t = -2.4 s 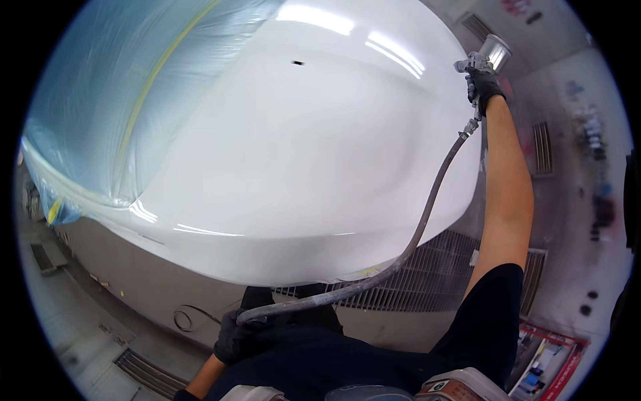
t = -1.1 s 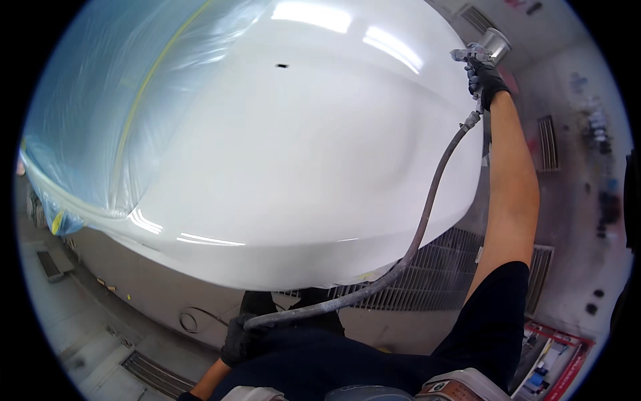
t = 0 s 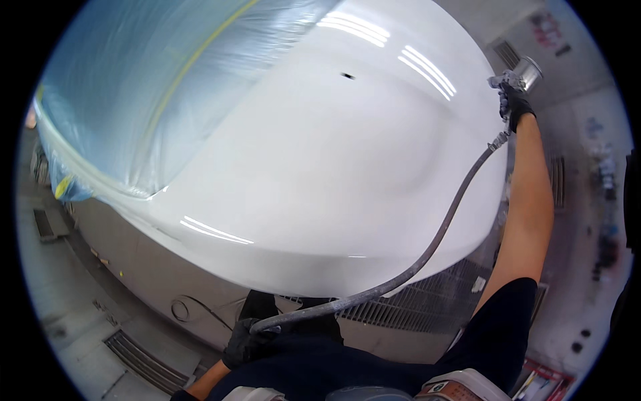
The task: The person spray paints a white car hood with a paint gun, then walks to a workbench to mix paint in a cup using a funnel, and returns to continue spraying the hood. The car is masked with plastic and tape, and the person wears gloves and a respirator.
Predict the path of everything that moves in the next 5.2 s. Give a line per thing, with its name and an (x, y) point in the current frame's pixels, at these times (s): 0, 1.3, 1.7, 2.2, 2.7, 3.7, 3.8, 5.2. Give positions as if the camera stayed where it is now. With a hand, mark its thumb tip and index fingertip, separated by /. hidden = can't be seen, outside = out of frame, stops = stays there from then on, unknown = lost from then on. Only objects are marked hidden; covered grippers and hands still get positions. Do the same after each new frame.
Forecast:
paint spray gun with metal cup: (512, 80) (488, 50) (483, 49) (518, 92) (530, 119) (384, 328) (382, 337) (338, 291)
gray air hose: (413, 271) (409, 265) (397, 232) (434, 243) (423, 275) (238, 337) (238, 336) (307, 354)
round metal paint cup lid: (533, 66) (508, 33) (500, 31) (537, 81) (554, 110) (410, 340) (410, 359) (363, 276)
left hand: (262, 326)/(266, 319) (263, 331)/(276, 331) (262, 287)/(281, 294) (286, 295)/(297, 303) (278, 301)/(287, 310) (198, 334)/(201, 333) (202, 332)/(205, 332) (267, 364)/(260, 363)
right hand: (500, 80)/(503, 89) (479, 49)/(481, 59) (475, 49)/(477, 57) (514, 90)/(514, 98) (525, 120)/(523, 122) (373, 325)/(376, 324) (366, 332)/(371, 331) (332, 302)/(335, 296)

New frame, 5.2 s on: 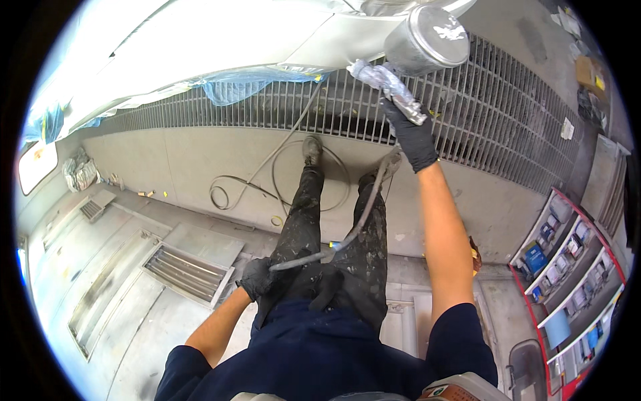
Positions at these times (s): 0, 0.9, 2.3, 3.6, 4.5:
paint spray gun with metal cup: (396, 80) (440, 81) (419, 87) (393, 93) (402, 85)
gray air hose: (347, 241) (348, 220) (354, 191) (352, 189) (362, 174)
round metal paint cup lid: (441, 35) (493, 61) (471, 78) (427, 82) (432, 78)
left hand: (282, 270)/(273, 270) (299, 253)/(293, 249) (306, 220)/(307, 206) (302, 220)/(302, 210) (304, 212)/(307, 198)
right hand: (388, 103)/(391, 98) (420, 100)/(426, 95) (402, 105)/(406, 102) (381, 109)/(385, 103) (392, 93)/(395, 91)

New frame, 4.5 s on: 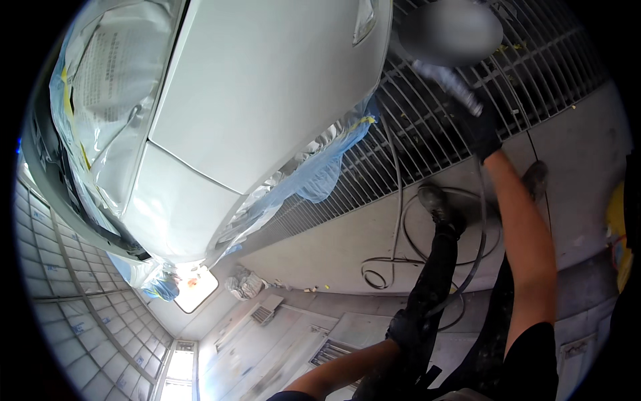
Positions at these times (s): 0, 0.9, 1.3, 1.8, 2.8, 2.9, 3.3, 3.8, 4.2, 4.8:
paint spray gun with metal cup: (448, 78) (440, 97) outside hidden hidden hidden outside hidden outside hidden
gray air hose: (478, 259) (521, 250) (589, 120) hidden hidden hidden hidden hidden hidden hidden
round metal paint cup lid: (466, 28) (420, 49) outside hidden hidden hidden outside hidden outside hidden
left hand: (426, 322)/(427, 304) (452, 297)/(447, 286) (555, 255)/(545, 236) unknown
right hand: (446, 105)/(449, 94) (459, 112)/(457, 102) outside unknown

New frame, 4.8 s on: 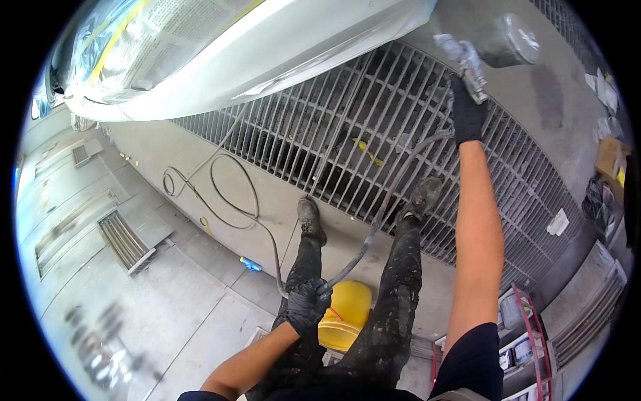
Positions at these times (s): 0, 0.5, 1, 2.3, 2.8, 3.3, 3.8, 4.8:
paint spray gun with metal cup: (473, 58) (348, 111) (468, 53) (484, 48) (288, 136) (470, 48) (254, 135) (252, 88)
gray air hose: (369, 241) (341, 252) (367, 254) (348, 275) (336, 291) (333, 302) (310, 317) (326, 339)
round metal paint cup lid: (522, 38) (388, 73) (519, 18) (551, 17) (300, 53) outside (241, 20) outside
left hand: (322, 284)/(320, 290) (312, 291)/(311, 293) (317, 291)/(318, 299) (317, 308)/(315, 305) (310, 314)/(310, 313) (309, 316)/(308, 313) (299, 326)/(297, 322) (304, 337)/(301, 334)
right hand: (449, 78)/(456, 71) (344, 137)/(352, 129) (448, 71)/(454, 63) (453, 69)/(461, 70) (291, 173)/(302, 157) (441, 81)/(449, 78) (252, 179)/(266, 156) (260, 143)/(276, 117)

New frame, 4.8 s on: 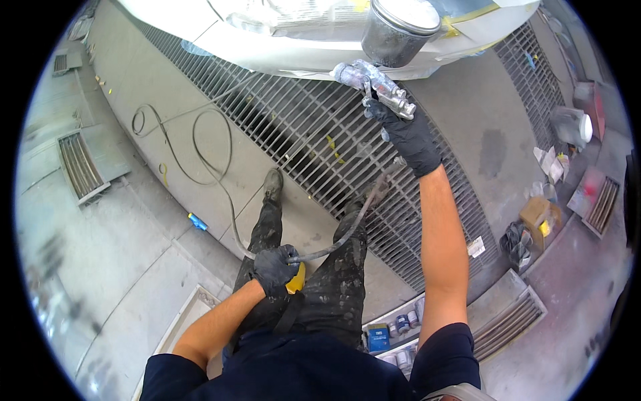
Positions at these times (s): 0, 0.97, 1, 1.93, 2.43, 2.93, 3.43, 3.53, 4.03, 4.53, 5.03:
paint spray gun with metal cup: (381, 80) (491, 83) (497, 88) (470, 285) (430, 327) (414, 375) outside outside outside outside outside
gray air hose: (346, 237) (362, 214) (362, 214) (341, 251) (386, 279) (453, 351) (442, 377) (441, 382) outside outside outside
round metal paint cup lid: (408, 11) (536, 82) (541, 89) (499, 306) (445, 344) (417, 389) outside outside outside outside outside
left hand: (295, 263)/(293, 260) (307, 247)/(301, 246) (305, 247)/(298, 245) (233, 203)/(223, 199) (352, 191)/(339, 182) (482, 363)/(480, 360) (487, 326)/(489, 324) (481, 325)/(483, 323) outside outside outside
right hand: (377, 103)/(378, 96) (474, 88)/(475, 86) (478, 92)/(479, 89) (450, 284)/(452, 280) (421, 325)/(422, 321) (410, 370)/(411, 367) outside outside outside outside outside

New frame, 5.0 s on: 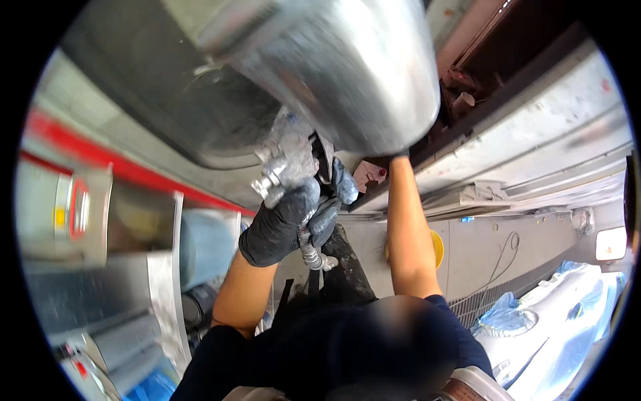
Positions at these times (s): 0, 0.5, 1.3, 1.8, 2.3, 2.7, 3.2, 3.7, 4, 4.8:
paint spray gun with metal cup: (295, 140) (311, 95) (368, 90) (431, 35) (513, 39) (525, 72) (458, 94) (461, 85) (452, 85) (443, 71)
gray air hose: (314, 283) hidden hidden (401, 62) (468, 50) (482, 59) hidden hidden hidden hidden
round metal paint cup lid: (398, 205) (372, 95) (374, 89) (446, 25) (453, 55) (456, 78) (459, 105) (474, 90) (466, 91) (466, 63)
metal booth door with window: (180, 100) (215, 76) (338, 14) (408, 24) (454, 38) (479, 49) (479, 49) hidden hidden hidden
left hand: (315, 204)/(347, 199) (306, 115)/(305, 94) (344, 102)/(345, 96) (425, 38)/(425, 41) (511, 38)/(512, 42) (521, 72)/(522, 77) (454, 89)/(458, 93) (461, 83)/(460, 86) (450, 79)/(450, 85) (438, 69)/(442, 70)
right hand: (394, 104)/(397, 98) (336, 50)/(337, 48) (340, 43)/(340, 28) (422, 123)/(421, 123) (451, 104)/(453, 107) (445, 99)/(447, 105) (478, 83)/(486, 89) (476, 85)/(484, 83) (472, 84)/(480, 84) (464, 66)/(472, 64)

